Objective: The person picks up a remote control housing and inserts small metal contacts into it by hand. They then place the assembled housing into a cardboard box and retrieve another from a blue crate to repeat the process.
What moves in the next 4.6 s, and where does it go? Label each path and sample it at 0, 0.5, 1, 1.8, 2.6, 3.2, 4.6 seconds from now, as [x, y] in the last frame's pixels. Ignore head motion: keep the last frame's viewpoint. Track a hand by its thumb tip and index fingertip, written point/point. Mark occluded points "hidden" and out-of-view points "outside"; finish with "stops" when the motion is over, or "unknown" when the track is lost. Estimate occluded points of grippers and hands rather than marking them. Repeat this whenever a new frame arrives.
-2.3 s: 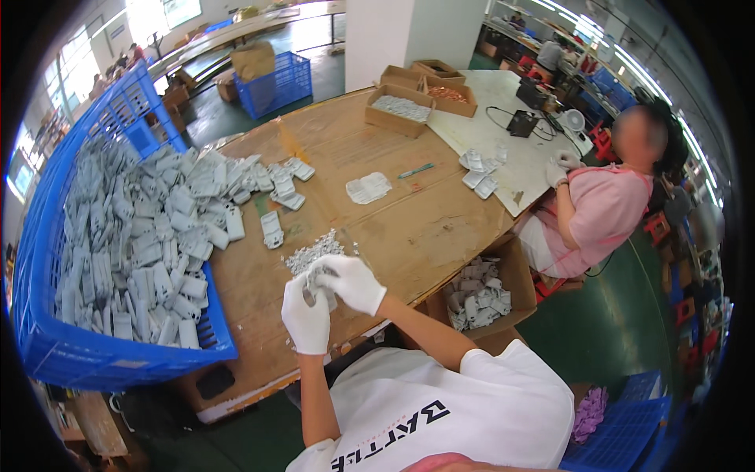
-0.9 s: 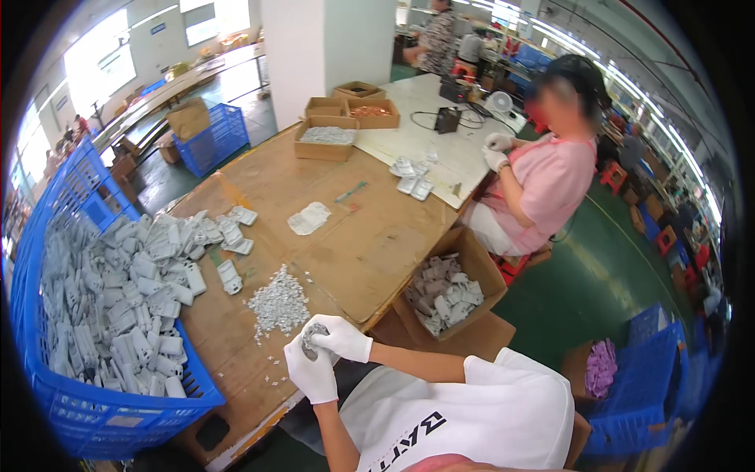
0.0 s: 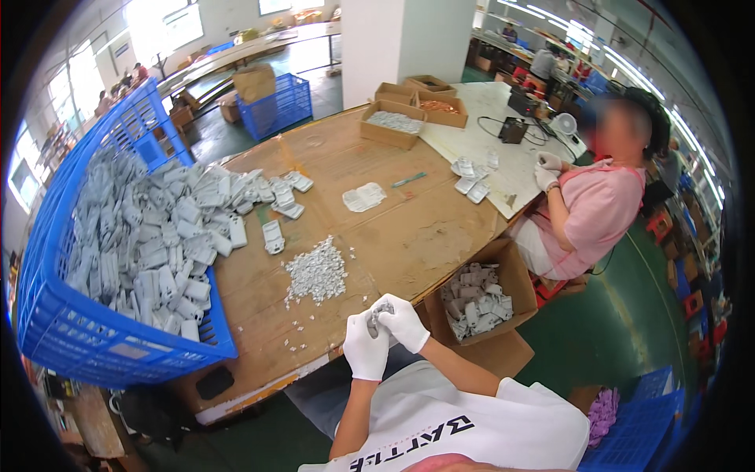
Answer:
white remote housing: [379, 316] [358, 313] [346, 287] [433, 175] [441, 165] stops
white remote housing: [274, 237] [274, 237] [274, 237] [271, 232] [271, 286] [274, 325] [287, 307]
left hand: [380, 322]/[374, 314] [357, 317]/[348, 305] [347, 294]/[336, 278] [278, 246]/[279, 231] [263, 279]/[258, 281] [280, 323]/[262, 311] [299, 305]/[286, 294]
right hand: [378, 317]/[373, 314] [368, 320]/[367, 295] [365, 313]/[359, 302] [432, 192]/[433, 186] [363, 273]/[356, 269] [364, 266]/[352, 262] [299, 298]/[294, 294]

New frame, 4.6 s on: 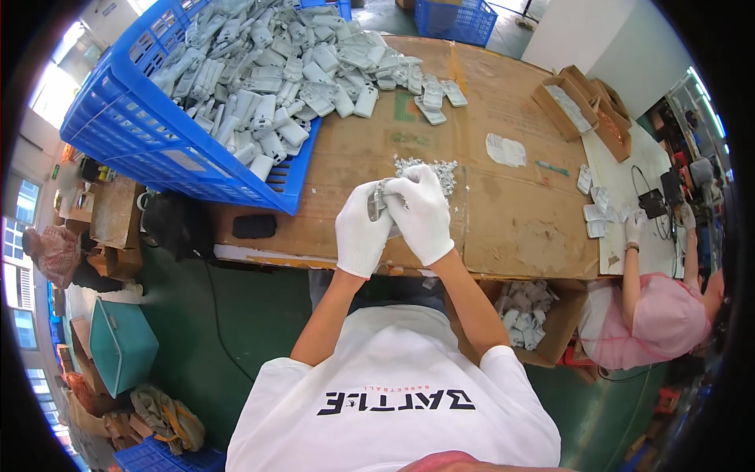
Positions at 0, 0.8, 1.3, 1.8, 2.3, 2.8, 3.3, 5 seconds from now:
white remote housing: [382, 201] [410, 212] [417, 202] [416, 218] [458, 200] [591, 183] [590, 176] [590, 176]
white remote housing: [366, 101] [366, 101] [366, 101] [366, 101] [366, 101] [366, 101] [363, 94] [413, 199]
left hand: [389, 204]/[384, 185] [408, 215]/[409, 202] [413, 216]/[412, 195] [415, 223]/[419, 203] [441, 206]/[440, 193] [395, 133]/[394, 111] [371, 107]/[368, 97] [416, 204]/[410, 183]
right hand: [393, 197]/[393, 191] [416, 210]/[412, 195] [416, 206]/[410, 191] [423, 216]/[421, 208] [438, 229]/[443, 218] [587, 183]/[588, 182] [468, 188]/[463, 184] [426, 198]/[424, 192]

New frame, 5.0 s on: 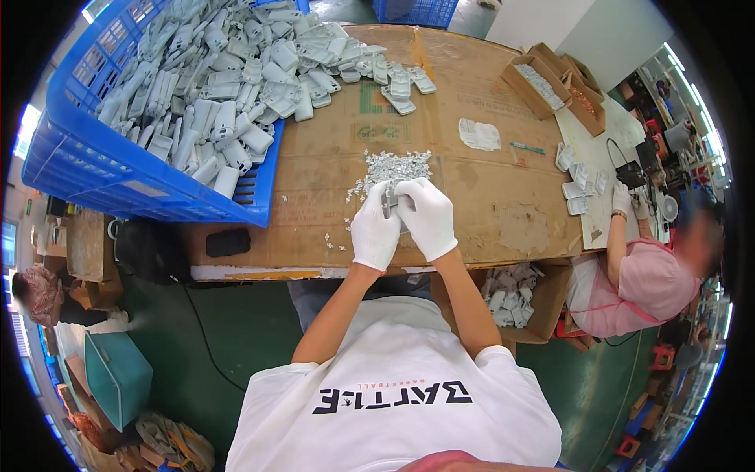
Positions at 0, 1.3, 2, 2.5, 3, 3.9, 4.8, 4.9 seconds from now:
white remote housing: [392, 202] [399, 208] [399, 209] [400, 197] [572, 166] hidden hidden hidden
white remote housing: hidden hidden hidden hidden hidden [330, 165] [374, 194] [379, 192]
left hand: [394, 204]/[385, 183] [398, 210]/[392, 191] [400, 216]/[393, 197] [402, 194]/[398, 180] [316, 103]/[309, 81] [334, 172]/[320, 164] [371, 188]/[358, 155] [377, 194]/[367, 162]
right hand: [404, 197]/[402, 192] [399, 203]/[395, 194] [398, 207]/[397, 205] [422, 214]/[432, 186] [559, 173]/[564, 171] [436, 206]/[438, 203] [385, 183]/[386, 177] [388, 184]/[389, 179]

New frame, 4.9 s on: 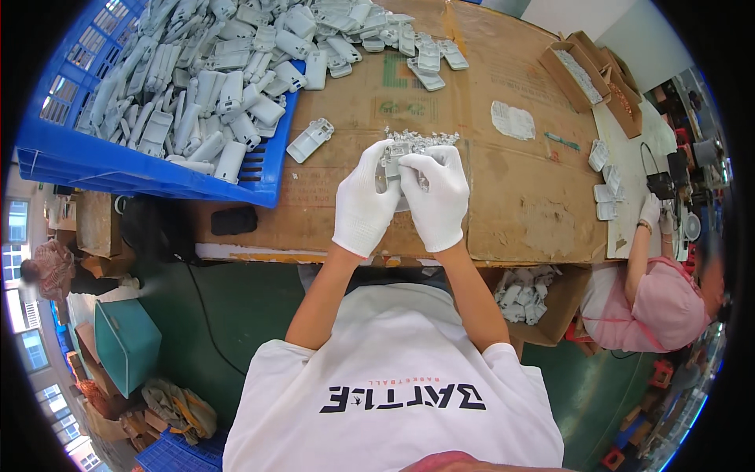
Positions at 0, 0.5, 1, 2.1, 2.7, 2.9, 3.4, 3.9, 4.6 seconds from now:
white remote housing: [398, 176] [408, 179] [409, 184] [431, 189] [432, 185] [452, 162] [507, 165] [585, 161] [614, 191]
white remote housing: [309, 140] [309, 140] [309, 140] [309, 140] [309, 140] [309, 140] [309, 140] [309, 140] [324, 148]
left hand: [396, 177]/[386, 141] [402, 184]/[400, 157] [405, 190]/[403, 164] [416, 192]/[414, 171] [415, 181]/[412, 156] [423, 171]/[420, 149] [477, 182]/[480, 159] [342, 142]/[330, 115] [310, 143]/[313, 132]
right hand: [408, 168]/[409, 162] [417, 169]/[419, 160] [414, 176]/[413, 172] [426, 185]/[426, 175] [448, 182]/[465, 153] [422, 211]/[427, 198] [468, 217]/[473, 198] [566, 183]/[570, 180] [445, 193]/[454, 189]

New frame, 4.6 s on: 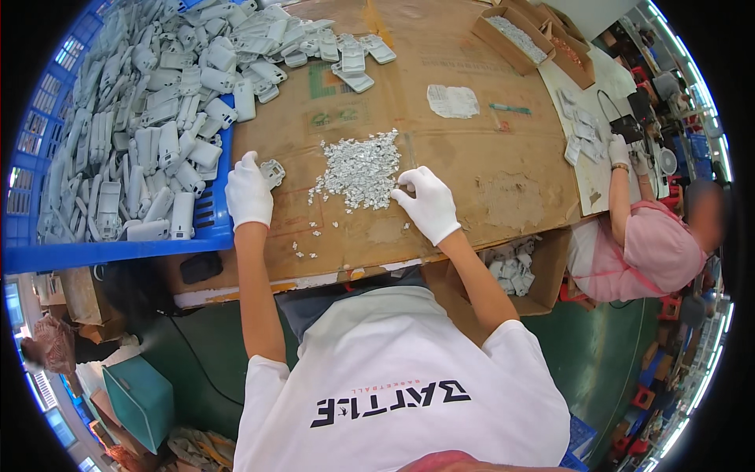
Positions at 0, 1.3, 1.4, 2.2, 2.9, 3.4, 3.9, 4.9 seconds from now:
white remote housing: [269, 176] [376, 197] [376, 197] [388, 206] [382, 203] [387, 205] [363, 213] [382, 217]
left hand: [254, 174]/[255, 162] [378, 197]/[368, 176] [377, 198]/[367, 177] [382, 199]/[378, 179] [376, 199]/[374, 192] [380, 203]/[375, 196] [360, 225]/[355, 201] [376, 223]/[372, 202]
right hand: [396, 192]/[404, 186] [386, 192]/[381, 185] [384, 193]/[380, 187] [388, 187]/[383, 181] [387, 191]/[388, 188] [392, 194]/[391, 193] [373, 211]/[362, 197] [385, 211]/[383, 209]

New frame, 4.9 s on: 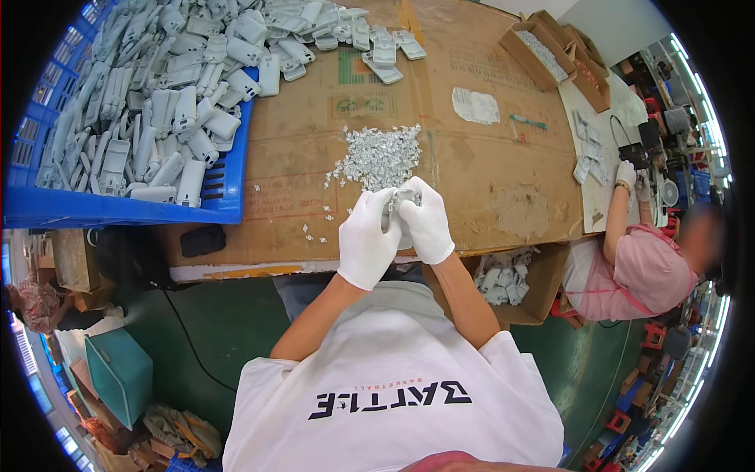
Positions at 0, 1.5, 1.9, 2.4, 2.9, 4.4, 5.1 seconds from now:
white remote housing: [400, 210] [573, 156] [573, 156] [573, 156] [573, 156] [573, 156] hidden
white remote housing: [383, 70] [324, 98] [322, 101] [386, 204] [394, 211] [414, 202] [575, 152]
left hand: [392, 215]/[391, 194] [316, 98]/[311, 91] [315, 102]/[300, 80] [379, 197]/[369, 172] [388, 203]/[379, 181] [406, 190]/[395, 169] [379, 79]/[380, 68]
right hand: [401, 204]/[399, 203] [410, 189]/[415, 186] [423, 182]/[420, 181] [433, 186]/[430, 182] [403, 196]/[401, 189] [425, 197]/[436, 176] [560, 160]/[561, 154]

